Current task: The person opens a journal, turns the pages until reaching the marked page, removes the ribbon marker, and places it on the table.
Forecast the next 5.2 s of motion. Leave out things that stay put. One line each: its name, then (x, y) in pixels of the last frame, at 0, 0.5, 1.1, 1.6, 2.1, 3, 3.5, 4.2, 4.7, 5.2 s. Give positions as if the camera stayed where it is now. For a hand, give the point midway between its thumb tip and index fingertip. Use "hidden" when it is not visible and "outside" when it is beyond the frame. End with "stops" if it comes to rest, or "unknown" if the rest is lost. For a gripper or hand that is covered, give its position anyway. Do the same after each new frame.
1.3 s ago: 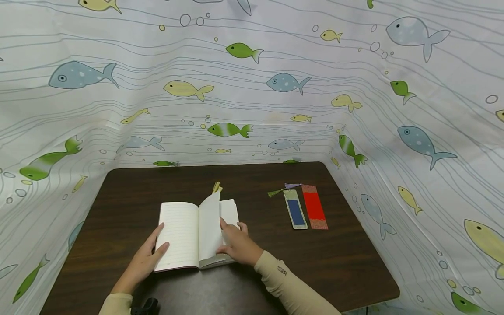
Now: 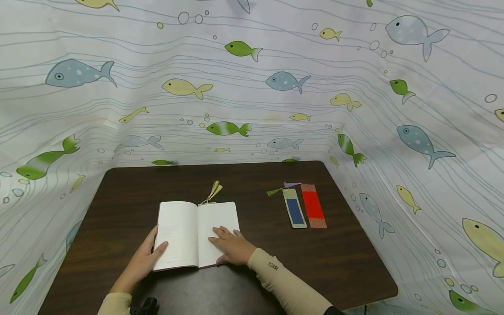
right hand: (207, 253) (224, 242) (221, 234) (216, 234) (221, 238) (188, 256) (192, 259) (225, 244) (224, 240) (217, 228)

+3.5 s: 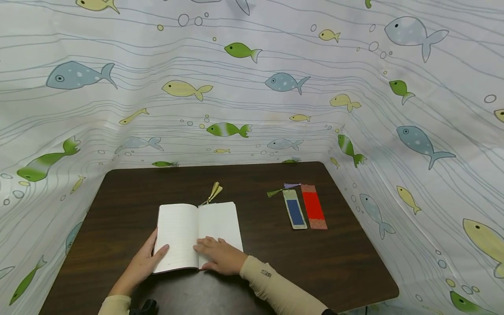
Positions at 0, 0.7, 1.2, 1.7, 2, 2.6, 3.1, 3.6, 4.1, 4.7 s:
pale green bookmark with tassel: hidden hidden hidden (214, 228) (214, 228) (214, 228) (216, 234) (240, 228) (267, 219) (269, 217)
right hand: (192, 260) (225, 245) (224, 241) (217, 229) (199, 244) (186, 267) (198, 257) (224, 238) (255, 229) (243, 228)

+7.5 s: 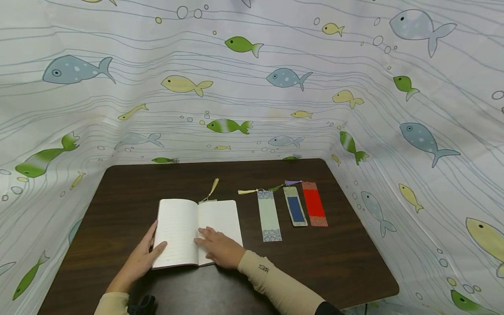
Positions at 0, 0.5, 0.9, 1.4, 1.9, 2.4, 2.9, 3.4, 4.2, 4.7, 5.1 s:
right hand: (194, 251) (221, 244) (221, 233) (217, 228) (206, 227) (184, 261) (194, 253) (225, 242) (220, 223) (190, 245) (184, 261)

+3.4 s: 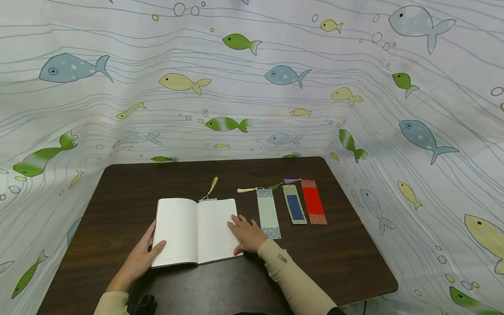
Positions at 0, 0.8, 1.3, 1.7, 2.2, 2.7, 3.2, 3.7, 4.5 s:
right hand: (224, 241) (219, 222) (189, 244) (183, 260) (191, 252) (216, 242) (221, 241) (221, 229) (200, 220)

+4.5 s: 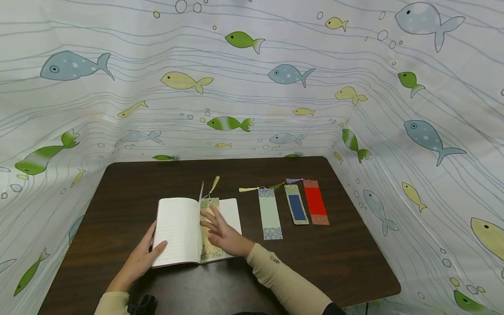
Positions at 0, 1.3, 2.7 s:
right hand: (202, 220) (196, 251) unknown

